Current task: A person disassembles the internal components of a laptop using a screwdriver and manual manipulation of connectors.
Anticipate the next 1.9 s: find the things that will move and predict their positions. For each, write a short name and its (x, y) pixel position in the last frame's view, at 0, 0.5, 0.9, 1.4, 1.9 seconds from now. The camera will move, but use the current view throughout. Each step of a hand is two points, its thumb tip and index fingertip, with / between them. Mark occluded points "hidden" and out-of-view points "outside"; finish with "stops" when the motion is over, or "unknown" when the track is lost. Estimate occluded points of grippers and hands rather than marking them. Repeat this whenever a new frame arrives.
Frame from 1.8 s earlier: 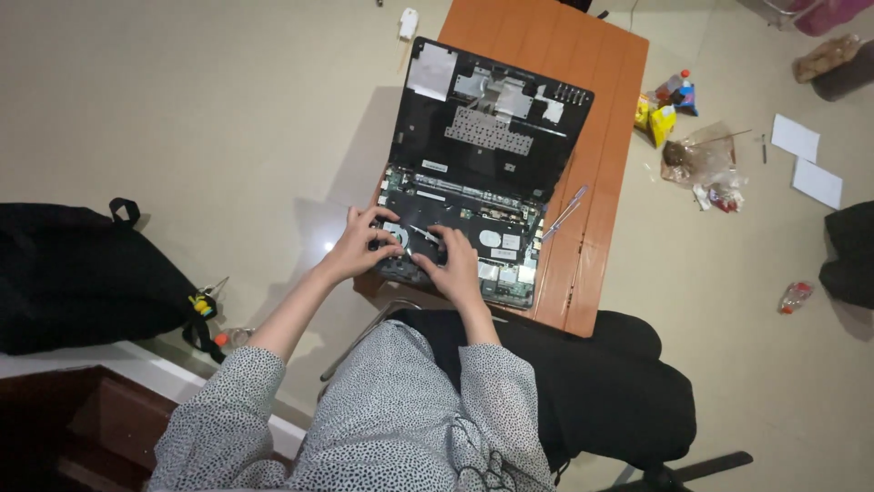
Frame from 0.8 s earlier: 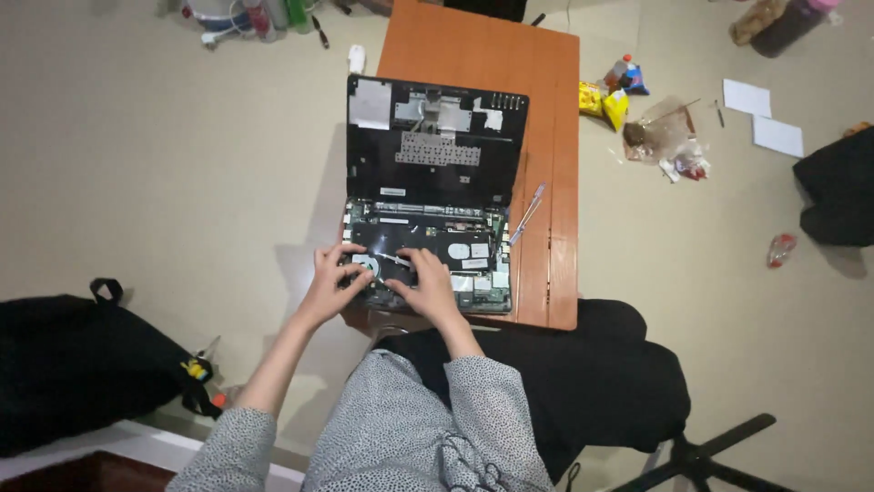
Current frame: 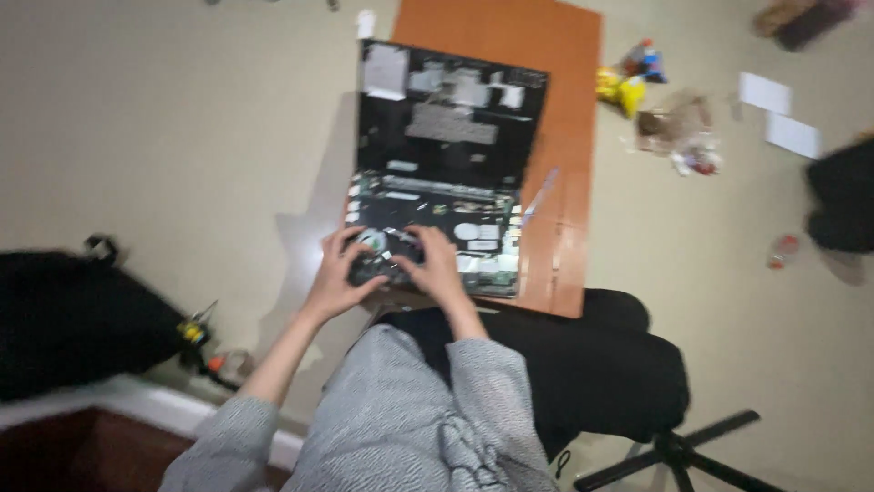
right hand: (392, 260)/(404, 229) (389, 264)/(399, 233) (391, 262)/(399, 234) (407, 243)/(398, 236) (428, 233)/(418, 222)

